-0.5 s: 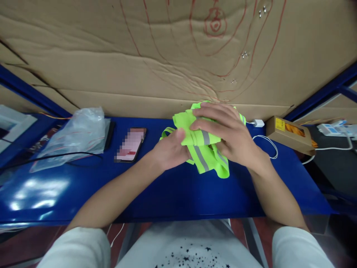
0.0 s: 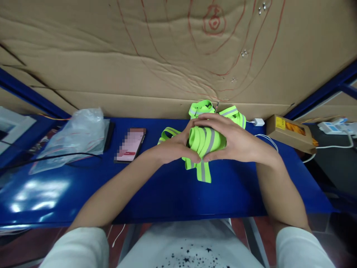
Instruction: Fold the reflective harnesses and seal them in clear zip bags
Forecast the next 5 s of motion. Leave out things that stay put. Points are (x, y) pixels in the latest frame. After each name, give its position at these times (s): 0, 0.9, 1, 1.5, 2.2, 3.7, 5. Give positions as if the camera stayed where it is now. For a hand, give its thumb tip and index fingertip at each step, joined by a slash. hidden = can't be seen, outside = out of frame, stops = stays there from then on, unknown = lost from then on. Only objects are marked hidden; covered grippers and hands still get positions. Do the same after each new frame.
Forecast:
neon green reflective harness with black buckles: (204, 141) (191, 125) (193, 120) (196, 123) (225, 141) (218, 144) (215, 157)
clear zip bag: hidden hidden hidden hidden hidden (174, 165) (195, 155)
left hand: (203, 161)/(210, 121) (195, 118)/(195, 116) (197, 123)/(196, 112) (201, 139)/(203, 106) (77, 128)/(77, 123) (182, 191)/(196, 160) (200, 165)/(205, 137)
right hand: (201, 162)/(193, 126) (198, 133)/(190, 110) (206, 116)/(205, 96) (198, 135)/(200, 111) (225, 146)/(229, 129) (217, 150)/(222, 136) (220, 165)/(213, 157)

